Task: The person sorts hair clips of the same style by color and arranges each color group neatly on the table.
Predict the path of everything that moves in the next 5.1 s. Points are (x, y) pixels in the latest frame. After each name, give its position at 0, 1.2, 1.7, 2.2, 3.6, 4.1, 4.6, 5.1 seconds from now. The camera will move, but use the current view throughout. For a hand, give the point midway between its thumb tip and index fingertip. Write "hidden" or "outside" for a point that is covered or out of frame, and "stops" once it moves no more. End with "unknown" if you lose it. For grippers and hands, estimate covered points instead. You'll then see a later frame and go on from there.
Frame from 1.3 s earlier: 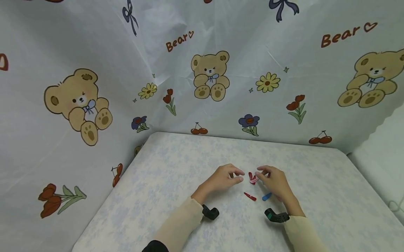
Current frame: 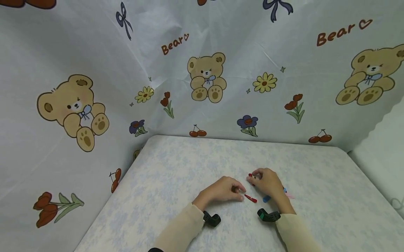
red snap hair clip: (251, 199) (251, 198) (251, 198) (252, 198) (252, 200) (252, 200) (252, 198) (246, 191)
red snap hair clip: (251, 176) (251, 175) (250, 175) (248, 176) (248, 169) (249, 168) (250, 167) (249, 165)
right hand: (253, 177) (254, 178) (253, 179) (252, 179) (252, 172) (254, 171) stops

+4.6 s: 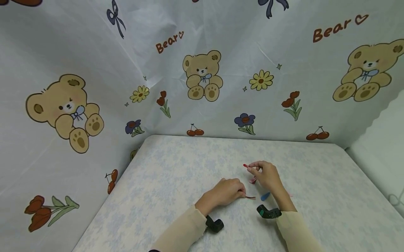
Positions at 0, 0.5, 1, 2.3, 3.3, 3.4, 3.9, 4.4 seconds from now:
red snap hair clip: (250, 197) (244, 190) (229, 174) (214, 156) (210, 162) (209, 163) (209, 167) (209, 167)
red snap hair clip: (247, 166) (246, 164) (245, 162) (231, 160) (211, 167) (210, 168) (210, 170) (209, 171)
left hand: (248, 198) (241, 190) (227, 176) (212, 157) (209, 161) (209, 162) (209, 165) (210, 167)
right hand: (252, 169) (251, 167) (249, 166) (234, 163) (214, 169) (214, 170) stops

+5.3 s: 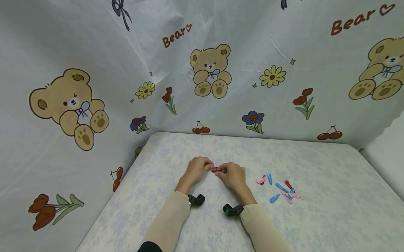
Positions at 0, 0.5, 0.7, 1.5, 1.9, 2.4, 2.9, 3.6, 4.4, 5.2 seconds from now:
right hand: (219, 172) (218, 173) (219, 173) (223, 170) (232, 167) (253, 162) (268, 166) (269, 173) stops

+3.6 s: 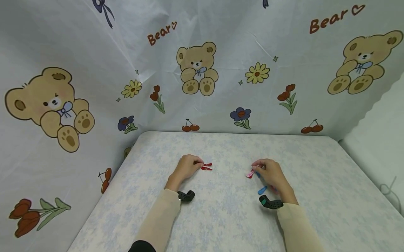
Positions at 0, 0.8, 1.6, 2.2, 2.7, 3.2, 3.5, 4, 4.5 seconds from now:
red snap hair clip: (251, 174) (251, 175) (251, 174) (251, 176) (251, 176) (253, 175) (254, 174) (252, 168) (244, 164)
right hand: (256, 167) (255, 170) (256, 169) (255, 172) (252, 175) (253, 172) (253, 170) (252, 165) (247, 160)

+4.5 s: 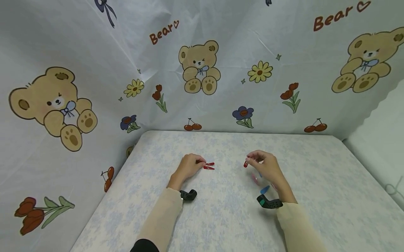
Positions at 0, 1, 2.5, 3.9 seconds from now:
red snap hair clip: (246, 163) (230, 156) (209, 167) (208, 171)
right hand: (250, 159) (237, 155) (216, 168) (214, 172)

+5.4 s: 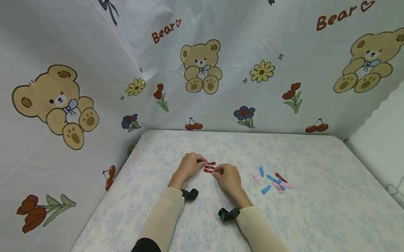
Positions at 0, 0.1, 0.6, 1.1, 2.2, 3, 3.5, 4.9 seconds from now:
right hand: (216, 173) (216, 173) (216, 170) (222, 164) (261, 153) (285, 161) (287, 174) (288, 182)

